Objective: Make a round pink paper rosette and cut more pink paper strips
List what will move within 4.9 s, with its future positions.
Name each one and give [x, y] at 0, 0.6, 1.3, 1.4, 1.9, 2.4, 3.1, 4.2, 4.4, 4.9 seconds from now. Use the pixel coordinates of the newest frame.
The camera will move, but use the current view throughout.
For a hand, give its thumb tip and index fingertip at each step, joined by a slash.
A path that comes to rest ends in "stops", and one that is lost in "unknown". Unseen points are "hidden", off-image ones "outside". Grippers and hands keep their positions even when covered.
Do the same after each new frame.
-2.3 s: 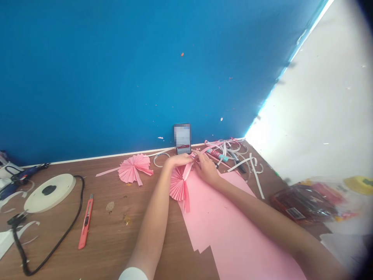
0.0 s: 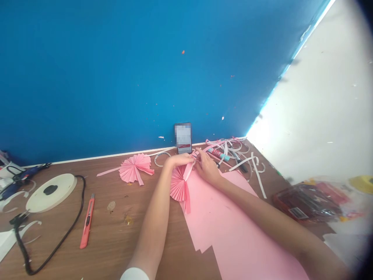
right hand: [198, 161]/[196, 149] [199, 162]/[196, 149] [199, 162]/[196, 149] [199, 162]/[196, 149] [198, 162]/[194, 152] [198, 161]/[195, 152] [198, 161]/[195, 152] [200, 166]/[195, 161] [201, 166]/[196, 166] [203, 170]/[204, 176]

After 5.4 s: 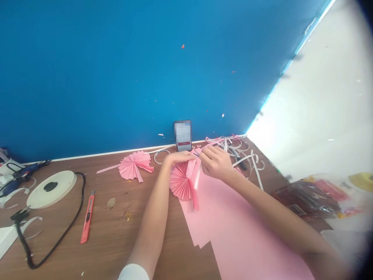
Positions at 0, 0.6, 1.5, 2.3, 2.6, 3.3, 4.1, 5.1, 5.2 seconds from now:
pink pleated paper rosette: [185, 180] [184, 180] [189, 162] [193, 161] [194, 159] [194, 161] [183, 167] [188, 163] [189, 163]
left hand: [197, 158]/[197, 161] [197, 156]/[199, 159] [192, 140]/[196, 135] [195, 150]/[199, 141] [194, 147]/[198, 140] [193, 141]/[198, 139] [192, 140]/[198, 139] unknown
right hand: [203, 157]/[204, 161] [198, 160]/[207, 162] [191, 158]/[185, 163] [190, 164]/[188, 165] [192, 158]/[191, 155] [196, 155]/[198, 155] [191, 163]/[191, 162] [191, 161]/[196, 162] [191, 161]/[197, 162]

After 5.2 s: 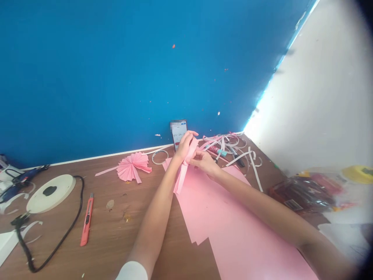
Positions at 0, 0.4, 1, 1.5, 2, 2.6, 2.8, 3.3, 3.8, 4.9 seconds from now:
right hand: [187, 161]/[193, 161] [189, 160]/[194, 153] [194, 153]/[201, 147] [191, 156]/[199, 150] [191, 157]/[197, 149] [191, 156]/[197, 144] [192, 156]/[194, 141] [193, 155]/[194, 140] [194, 156]/[193, 143] [195, 159]/[190, 145]

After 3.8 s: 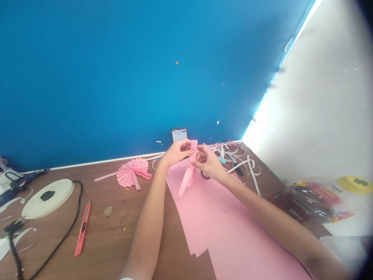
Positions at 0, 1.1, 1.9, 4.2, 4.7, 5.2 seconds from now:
pink pleated paper rosette: [190, 166] [192, 171] [195, 161] [197, 145] [203, 143] [200, 160]
left hand: [196, 152]/[196, 147] [193, 146]/[189, 151] [198, 160]/[193, 162] [189, 147]/[203, 148] [191, 149]/[195, 147] [195, 156]/[194, 160]
right hand: [194, 163]/[193, 150] [195, 166]/[190, 152] [198, 155]/[201, 143] [203, 153]/[199, 153] [197, 161]/[192, 162] [210, 145]/[207, 140]

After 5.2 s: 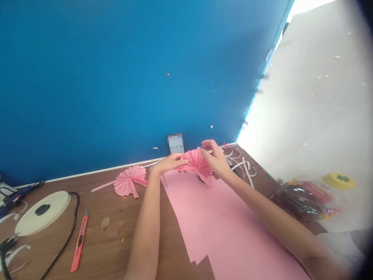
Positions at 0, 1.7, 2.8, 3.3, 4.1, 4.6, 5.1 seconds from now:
pink pleated paper rosette: [195, 165] [192, 167] [197, 160] [198, 159] [195, 157] [196, 155] [192, 155]
left hand: [190, 161]/[190, 165] [182, 160]/[184, 160] [183, 162]/[185, 160] [191, 169]/[190, 160] [191, 168]/[189, 159] [188, 162]/[188, 160] [189, 166]/[187, 156]
right hand: [205, 149]/[201, 145] [203, 154]/[205, 154] unknown

